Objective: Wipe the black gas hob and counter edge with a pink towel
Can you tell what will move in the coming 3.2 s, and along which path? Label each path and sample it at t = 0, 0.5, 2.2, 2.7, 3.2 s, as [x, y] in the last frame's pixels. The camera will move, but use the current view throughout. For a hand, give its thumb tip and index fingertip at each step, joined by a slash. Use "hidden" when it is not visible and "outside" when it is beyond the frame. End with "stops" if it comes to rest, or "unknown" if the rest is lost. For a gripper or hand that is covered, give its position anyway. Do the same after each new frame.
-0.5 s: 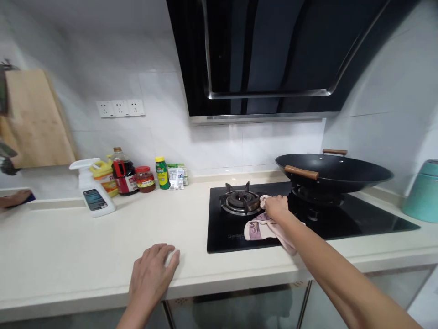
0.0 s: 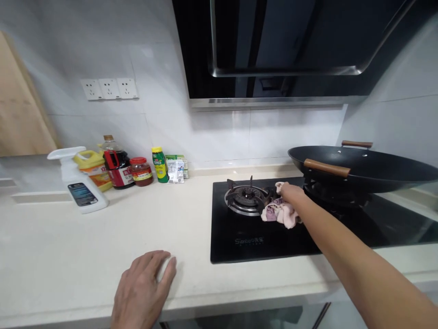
pink and purple towel: [281, 210] [282, 217] hidden [309, 201] [274, 233]
right hand: [276, 189]/[279, 185] [268, 202]/[273, 197] unknown

